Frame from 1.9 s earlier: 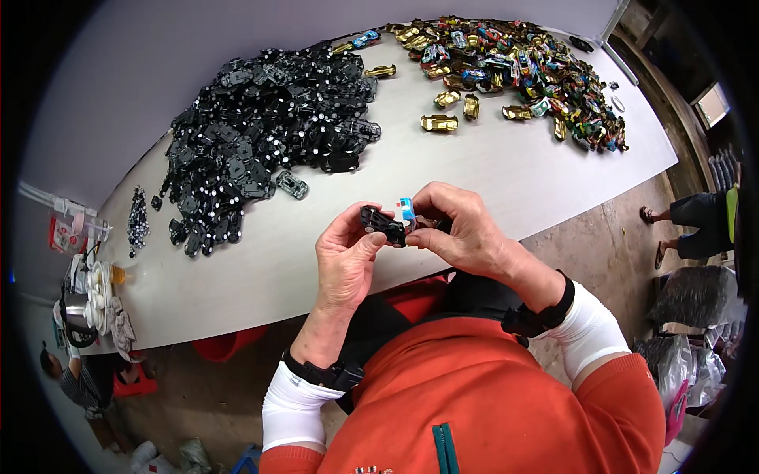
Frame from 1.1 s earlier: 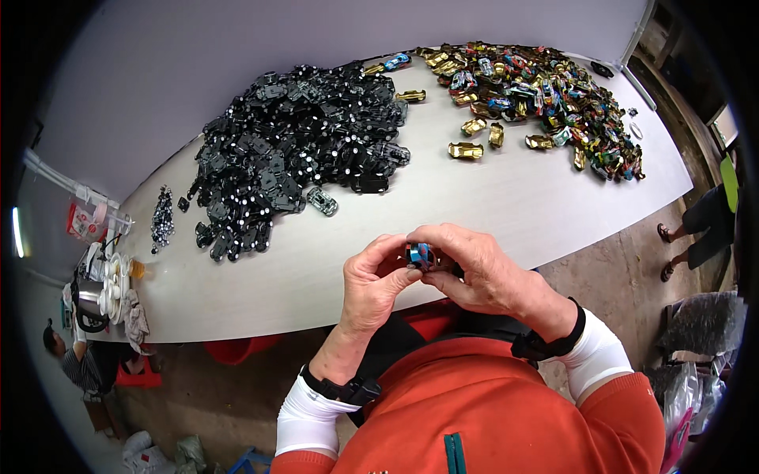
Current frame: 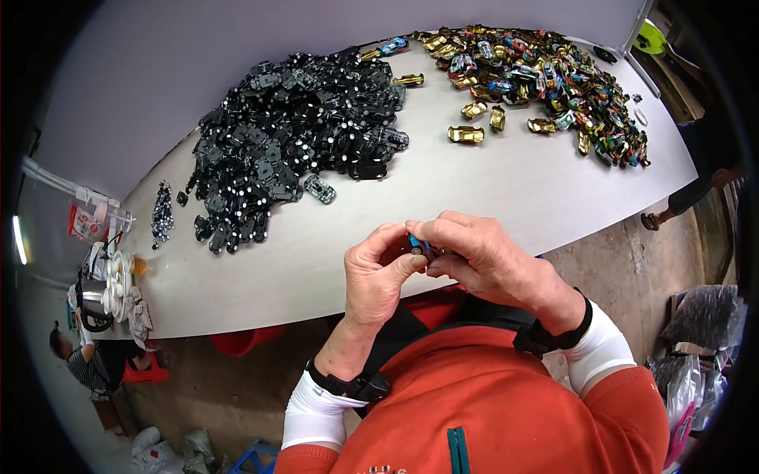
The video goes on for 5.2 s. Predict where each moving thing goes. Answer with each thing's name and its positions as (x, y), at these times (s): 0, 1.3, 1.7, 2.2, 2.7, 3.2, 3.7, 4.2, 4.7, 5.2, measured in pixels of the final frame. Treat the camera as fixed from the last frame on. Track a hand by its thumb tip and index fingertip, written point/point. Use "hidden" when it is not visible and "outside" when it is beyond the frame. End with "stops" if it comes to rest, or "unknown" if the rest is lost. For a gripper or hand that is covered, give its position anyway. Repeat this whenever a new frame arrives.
black toy car chassis: (410, 248) (403, 243) (395, 240) (396, 241) (413, 260) (413, 252) (437, 295) hidden hidden hidden
blue toy car shell: (421, 245) hidden hidden (392, 222) (416, 249) hidden hidden hidden hidden hidden
small black-handled screwdriver: hidden (428, 248) (426, 242) (431, 255) (433, 255) (435, 243) (456, 236) hidden hidden hidden
black toy car chassis with clear windows: (320, 190) (320, 190) (320, 190) (320, 190) (320, 190) (320, 190) (320, 190) (320, 190) (324, 184) (326, 206)
gold patterned toy car shell: (466, 135) (466, 135) (466, 135) (466, 135) (466, 135) (466, 135) (466, 135) (469, 136) (463, 173) (486, 150)
left hand: (426, 258)/(418, 223) (398, 233)/(401, 231) (393, 231)/(391, 230) (395, 227)/(403, 230) (418, 258)/(427, 258) (417, 249)/(426, 250) (437, 299)/(445, 300) (437, 327)/(437, 313) (329, 188)/(312, 187) (327, 205)/(311, 200)
right hand: (434, 267)/(425, 242) (428, 247)/(423, 245) (427, 244)/(420, 243) (434, 257)/(429, 257) (434, 257)/(433, 258) (433, 246)/(428, 252) (461, 232)/(457, 239) (483, 145)/(480, 136) (472, 172)/(465, 164) (490, 158)/(488, 140)

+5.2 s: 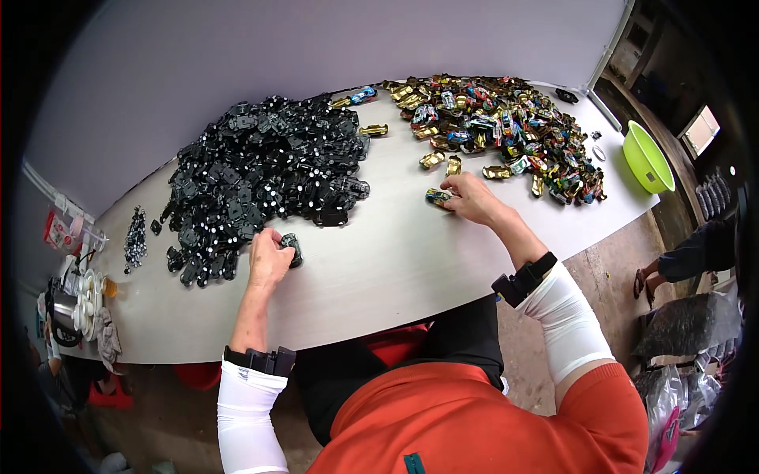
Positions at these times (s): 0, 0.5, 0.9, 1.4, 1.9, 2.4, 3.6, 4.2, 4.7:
small black-handled screwdriver: hidden hidden (365, 265) (370, 287) (370, 271) hidden (371, 292) (370, 295) (369, 282)
black toy car chassis with clear windows: (291, 249) (287, 249) (344, 297) (306, 277) (318, 281) (325, 282) (338, 287) (342, 291) (341, 281)
gold patterned toy car shell: (441, 198) (430, 201) (343, 274) (343, 263) (345, 272) (334, 281) (354, 288) (361, 292) hidden
left hand: (292, 248)/(278, 241) (298, 256)/(287, 249) (351, 297)/(348, 281) (306, 286)/(302, 263) (313, 287)/(316, 265) (337, 296)/(335, 267) (333, 284)/(336, 275) (341, 283)/(339, 278) (342, 275)/(337, 269)
right hand: (445, 205)/(444, 188) (436, 214)/(432, 199) (356, 282)/(348, 274) (351, 268)/(343, 263) (350, 286)/(346, 266) (352, 299)/(331, 262) (372, 289)/(365, 284) (369, 291)/(365, 291) (371, 282)/(364, 286)

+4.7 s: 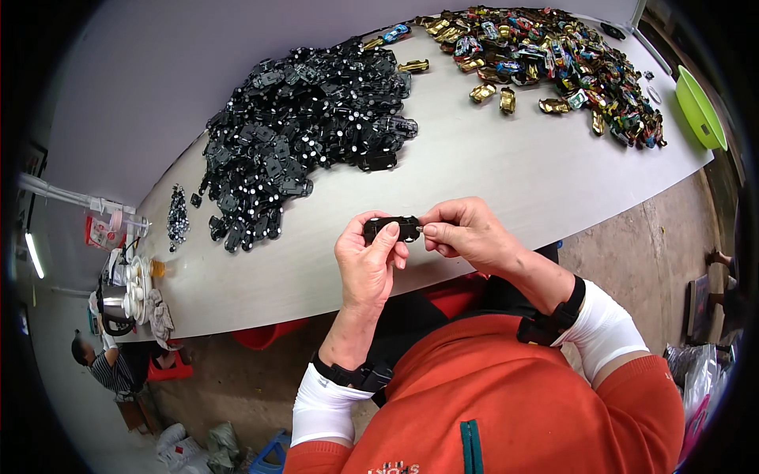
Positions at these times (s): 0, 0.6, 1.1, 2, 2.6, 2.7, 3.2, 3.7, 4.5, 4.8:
small black-handled screwdriver: (425, 229) (454, 213) (445, 242) (437, 238) (440, 238) (465, 232) hidden hidden hidden (436, 205)
black toy car chassis with clear windows: (393, 230) (400, 242) (418, 251) (419, 243) (422, 247) (441, 273) hidden hidden hidden hidden
gold striped toy car shell: (508, 101) (508, 101) (508, 101) (508, 101) (508, 101) (508, 101) (507, 102) (514, 160) (493, 156) (493, 156)
black toy car chassis: hidden hidden hidden hidden hidden hidden hidden (359, 152) (405, 208) (397, 199)
left hand: (394, 223)/(389, 216) (405, 235)/(406, 225) (413, 247)/(424, 245) (417, 242)/(425, 237) (424, 252)/(428, 249) (437, 283)/(440, 275) (450, 301)/(443, 283) (374, 173)/(369, 156) (386, 199)/(406, 207) (387, 218)/(385, 192)
right hand: (427, 229)/(420, 233) (453, 213)/(440, 212) (441, 236)/(429, 237) (436, 235)/(433, 241) (446, 235)/(439, 242) (470, 222)/(460, 231) (512, 114)/(513, 104) (502, 137)/(502, 141) (422, 190)/(419, 192) (418, 190)/(423, 198)

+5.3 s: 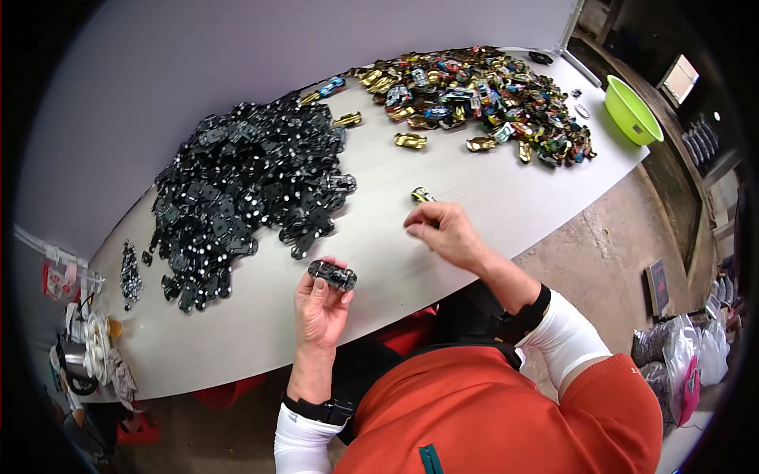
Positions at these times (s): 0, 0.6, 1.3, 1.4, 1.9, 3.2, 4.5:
small black-handled screwdriver: hidden hidden (399, 251) (398, 252) (386, 275) (394, 272) (395, 268)
gold striped toy car shell: (423, 197) (426, 210) (378, 261) (376, 264) (352, 281) (366, 275) (365, 275)
black toy car chassis: (332, 275) (346, 286) (352, 274) (352, 275) (349, 280) (354, 284) (347, 278)
left hand: (321, 278)/(329, 260) (335, 289)/(341, 267) (346, 280)/(344, 256) (348, 281)/(345, 257) (363, 295)/(353, 268) (346, 294)/(350, 266) (339, 273)/(342, 264)
right hand: (413, 227)/(413, 226) (438, 210)/(436, 202) (378, 274)/(383, 255) (378, 277)/(384, 256) (372, 298)/(361, 266) (373, 295)/(360, 254) (395, 268)/(383, 268)

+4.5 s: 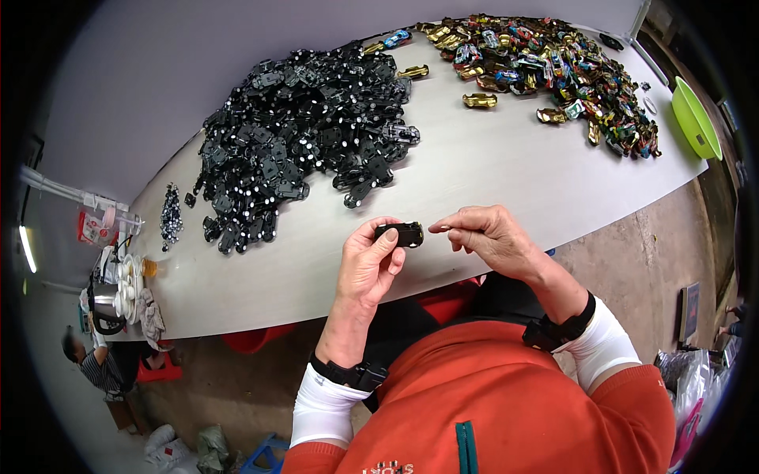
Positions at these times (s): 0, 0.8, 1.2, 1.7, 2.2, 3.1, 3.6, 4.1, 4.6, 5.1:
small black-handled screwdriver: (451, 230) (433, 231) (431, 232) (431, 237) (423, 237) (437, 241) (445, 243) (449, 250) (519, 192) hidden
black toy car chassis: (398, 235) (404, 236) (399, 232) (397, 235) (393, 227) (422, 253) (423, 256) (432, 262) hidden hidden
left hand: (391, 228)/(394, 220) (399, 228)/(399, 225) (396, 226)/(394, 222) (393, 227)/(391, 224) (392, 217)/(390, 217) (428, 254)/(435, 254) (429, 251)/(434, 257) (437, 256)/(443, 262) (441, 286)/(442, 290) (404, 304)/(407, 285)
right hand: (451, 230)/(438, 229) (434, 232)/(429, 238) (435, 234)/(422, 238) (435, 238)/(424, 241) (426, 240)/(405, 234) (434, 244)/(434, 247) (446, 242)/(437, 252) (451, 248)/(451, 256) (521, 195)/(513, 184) (555, 124)/(553, 121)

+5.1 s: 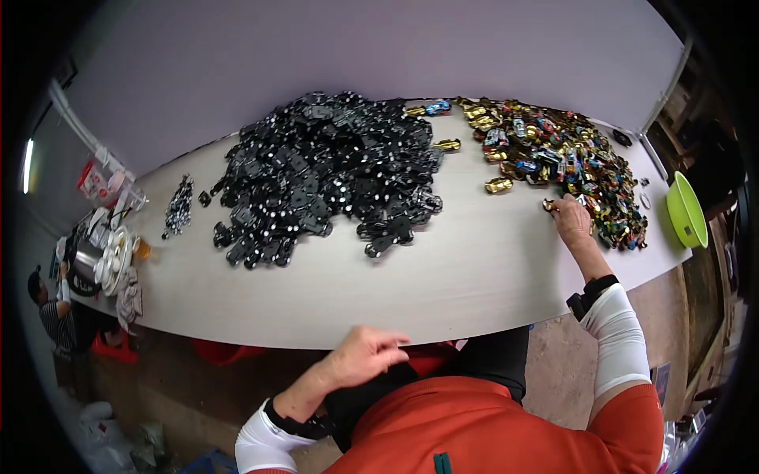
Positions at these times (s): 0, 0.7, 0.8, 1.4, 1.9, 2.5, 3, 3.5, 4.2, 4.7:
small black-handled screwdriver: hidden hidden hidden hidden (496, 269) (473, 289) hidden hidden hidden (447, 308)
blue and gold toy car shell: (553, 206) (509, 260) (508, 259) (498, 253) (475, 266) (448, 282) (438, 291) (444, 300) (426, 294) (433, 298)
black toy car chassis: (381, 245) (400, 259) (416, 270) (424, 282) (425, 285) (435, 288) (433, 292) (440, 300) (413, 293) (420, 298)
left hand: (397, 352)/(402, 335) (385, 259)/(388, 259) (399, 265)/(402, 266) (413, 277)/(419, 264) (414, 287)/(419, 265) (429, 292)/(429, 270) (439, 305)/(435, 279) (450, 312)/(447, 290) (408, 288)/(410, 282) (417, 291)/(417, 288)
right hand: (553, 211)/(552, 208) (498, 237)/(497, 232) (478, 249)/(476, 244) (498, 263)/(503, 256) (478, 277)/(478, 268) (450, 300)/(454, 287) (447, 313)/(444, 274) (454, 318)/(446, 281) (455, 295)/(444, 289) (451, 308)/(439, 304)

